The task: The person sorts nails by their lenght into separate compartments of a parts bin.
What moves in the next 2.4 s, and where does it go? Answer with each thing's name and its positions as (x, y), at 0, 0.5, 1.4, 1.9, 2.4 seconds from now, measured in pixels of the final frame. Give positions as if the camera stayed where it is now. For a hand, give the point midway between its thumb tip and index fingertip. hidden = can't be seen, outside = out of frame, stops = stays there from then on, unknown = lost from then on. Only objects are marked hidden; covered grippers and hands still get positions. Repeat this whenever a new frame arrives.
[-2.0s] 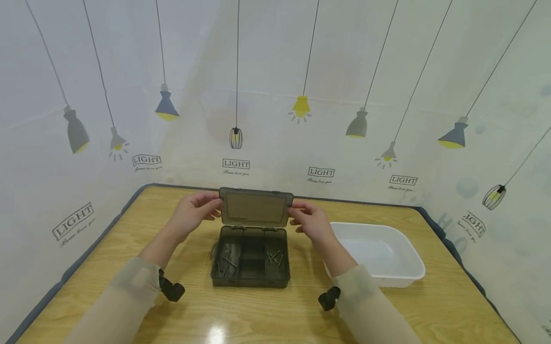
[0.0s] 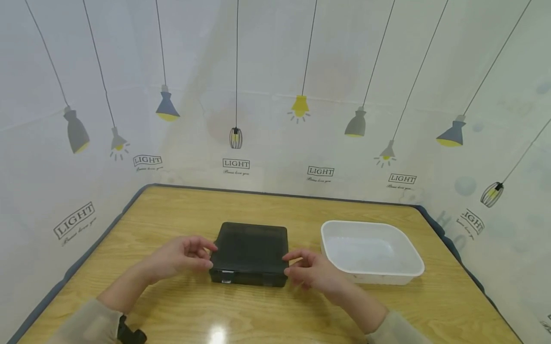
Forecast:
left hand: (218, 253) (219, 255) (229, 251) (236, 252) (240, 257)

